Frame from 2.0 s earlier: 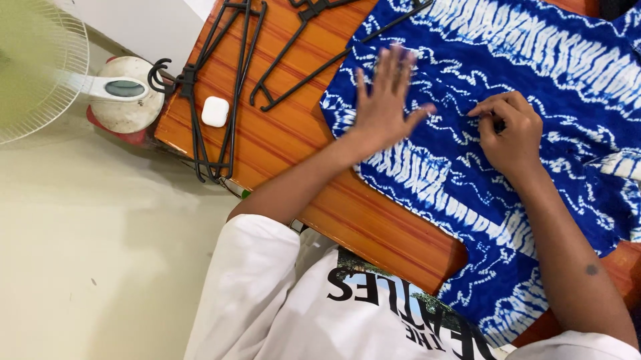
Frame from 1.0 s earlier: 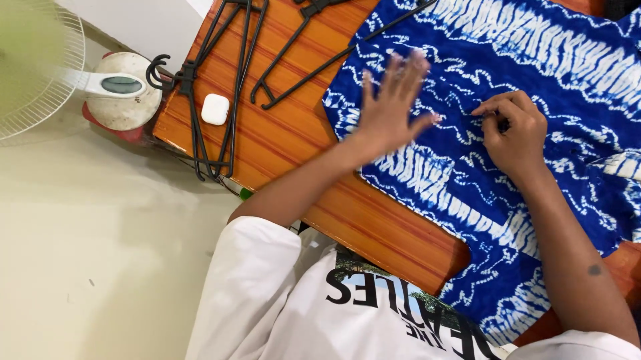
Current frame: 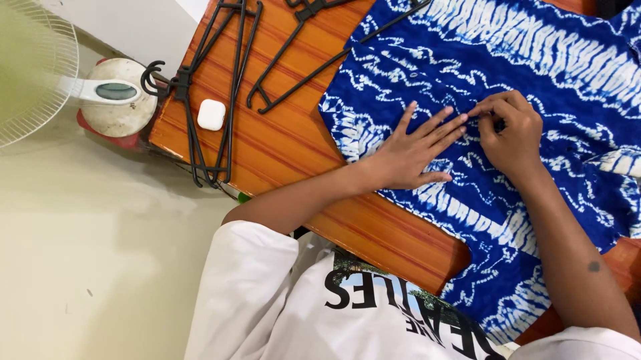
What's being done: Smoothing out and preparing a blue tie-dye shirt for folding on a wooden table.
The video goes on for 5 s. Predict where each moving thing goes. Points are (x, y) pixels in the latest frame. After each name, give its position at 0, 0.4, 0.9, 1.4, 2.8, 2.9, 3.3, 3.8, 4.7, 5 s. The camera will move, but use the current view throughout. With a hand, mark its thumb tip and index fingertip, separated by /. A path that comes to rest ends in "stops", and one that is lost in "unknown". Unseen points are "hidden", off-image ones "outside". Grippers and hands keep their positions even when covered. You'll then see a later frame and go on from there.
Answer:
blue and white tie-dye shirt: (513, 124) (510, 124) (510, 122) (508, 123) (481, 120) (485, 120) (477, 124) (482, 127) (486, 125) (492, 125)
left hand: (450, 169)/(461, 118) (428, 106)/(419, 51) (430, 90)/(401, 37) (415, 82)/(378, 34) (430, 122)/(437, 81) stops
right hand: (486, 111)/(477, 115) (488, 111)/(477, 115) (485, 108)/(475, 114) (483, 110)/(472, 114) (510, 177)/(537, 153) (439, 172)/(461, 137) (498, 186)/(525, 159) (610, 189)/(609, 186) (603, 223)/(604, 215) (591, 172)/(583, 162)

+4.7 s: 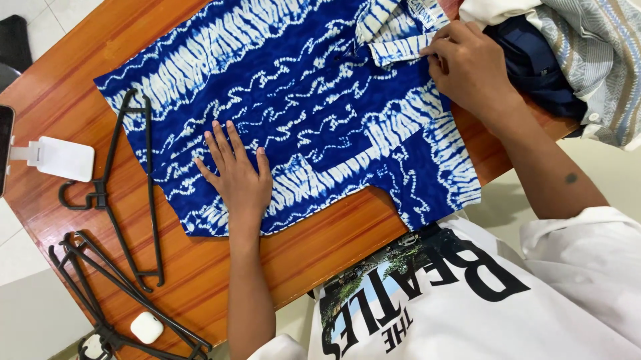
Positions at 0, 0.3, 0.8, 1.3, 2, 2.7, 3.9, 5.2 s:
blue and white tie-dye shirt: (290, 105) (291, 104) (288, 97) (290, 94) (267, 99) (279, 92) (277, 115) (280, 115)
left hand: (260, 149)/(227, 123) (260, 149)/(227, 122) (262, 148)/(227, 121) (263, 145)/(229, 117) (365, 131)/(367, 92) (346, 86)/(325, 63) (286, 51)/(269, 27) (211, 131)/(215, 129)
right hand: (437, 61)/(431, 56) (379, 55)/(367, 54) (328, 189)/(305, 155) (339, 160)/(324, 128) (381, 122)/(372, 84) (386, 115)/(385, 80) (273, 221)/(236, 207) (270, 219)/(242, 201)

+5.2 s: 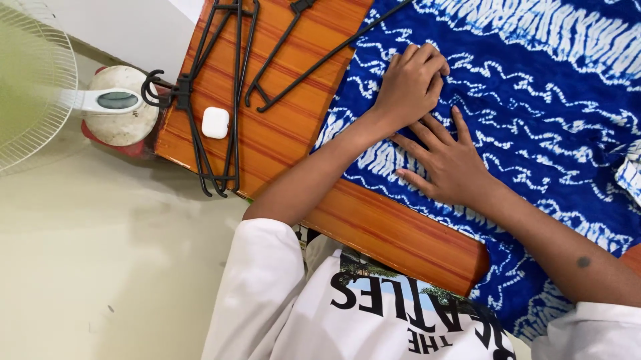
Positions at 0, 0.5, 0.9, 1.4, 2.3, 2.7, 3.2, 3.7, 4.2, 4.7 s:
left hand: (439, 72)/(442, 74) (440, 73)/(443, 76) (440, 74)/(444, 75) (440, 74)/(442, 76) (422, 85)/(437, 77) (422, 84)/(436, 78) (424, 81)/(437, 78) stops
right hand: (398, 172)/(391, 138) (399, 172)/(393, 141) (400, 172)/(393, 140) (398, 172)/(391, 141) (397, 173)/(389, 141) (397, 173)/(389, 141) (397, 174)/(389, 141) (397, 173)/(389, 141) (397, 174)/(389, 141) (413, 161)/(407, 128)

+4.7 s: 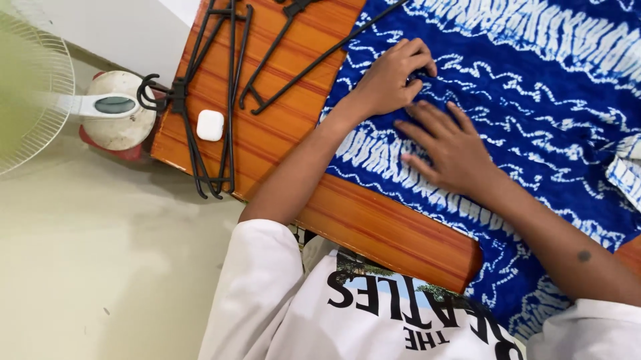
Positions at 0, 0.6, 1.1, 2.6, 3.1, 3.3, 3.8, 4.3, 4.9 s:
left hand: (416, 78)/(427, 72) (419, 78)/(429, 74) (419, 78)/(429, 72) (406, 81)/(421, 70) (411, 72)/(432, 68) (406, 72)/(427, 69) (403, 76)/(423, 70) (415, 72)/(421, 65) (413, 77)/(421, 71)
right hand: (404, 157)/(397, 125) (424, 142)/(432, 101) (407, 161)/(411, 116) (401, 163)/(405, 120) (486, 127)/(536, 86) (414, 174)/(422, 129) (437, 152)/(458, 103) (452, 137)/(484, 89) (451, 158)/(473, 103)

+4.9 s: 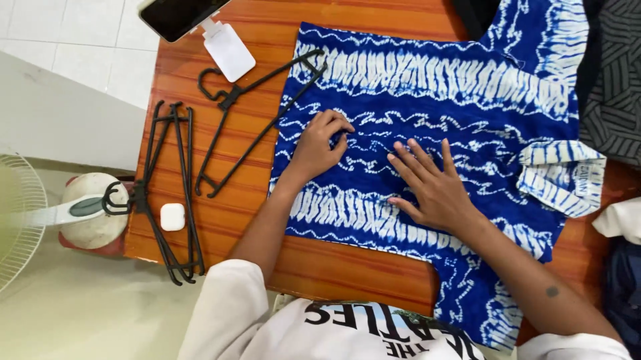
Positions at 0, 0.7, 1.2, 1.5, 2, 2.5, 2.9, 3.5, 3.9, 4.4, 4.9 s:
blue and white tie-dye shirt: (426, 145) (422, 146) (415, 146) (415, 150) (414, 147) stops
right hand: (391, 199)/(396, 151) (416, 161)/(440, 123) (406, 164)/(423, 126) (368, 216)/(361, 176) (372, 204)/(368, 165) (368, 205)/(364, 166) (368, 202)/(368, 160) (386, 214)/(407, 191) (390, 191)/(409, 181) (382, 181)/(378, 151) (380, 190)/(382, 158)

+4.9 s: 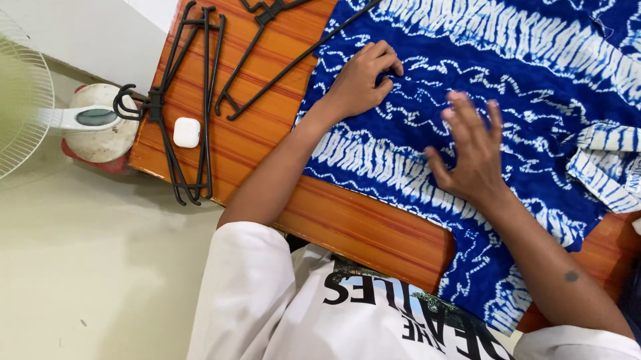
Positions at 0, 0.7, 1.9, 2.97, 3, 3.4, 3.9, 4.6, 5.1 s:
blue and white tie-dye shirt: (473, 108) (472, 109) (472, 102) (455, 101) (456, 101) (461, 117) (457, 113) stops
left hand: (386, 78)/(395, 74) (388, 77)/(395, 75) (382, 78)/(394, 71) (375, 81)/(384, 68) (375, 83)/(384, 67) (438, 146)/(437, 101) (429, 148)/(439, 108) (423, 167)/(434, 130) (410, 138)/(410, 96)
right hand: (425, 153)/(440, 115) (447, 127)/(477, 89) (444, 130)/(486, 84) (465, 117)/(490, 74) (462, 118)/(487, 74) (446, 97)/(452, 62) (437, 90)/(449, 59) stops

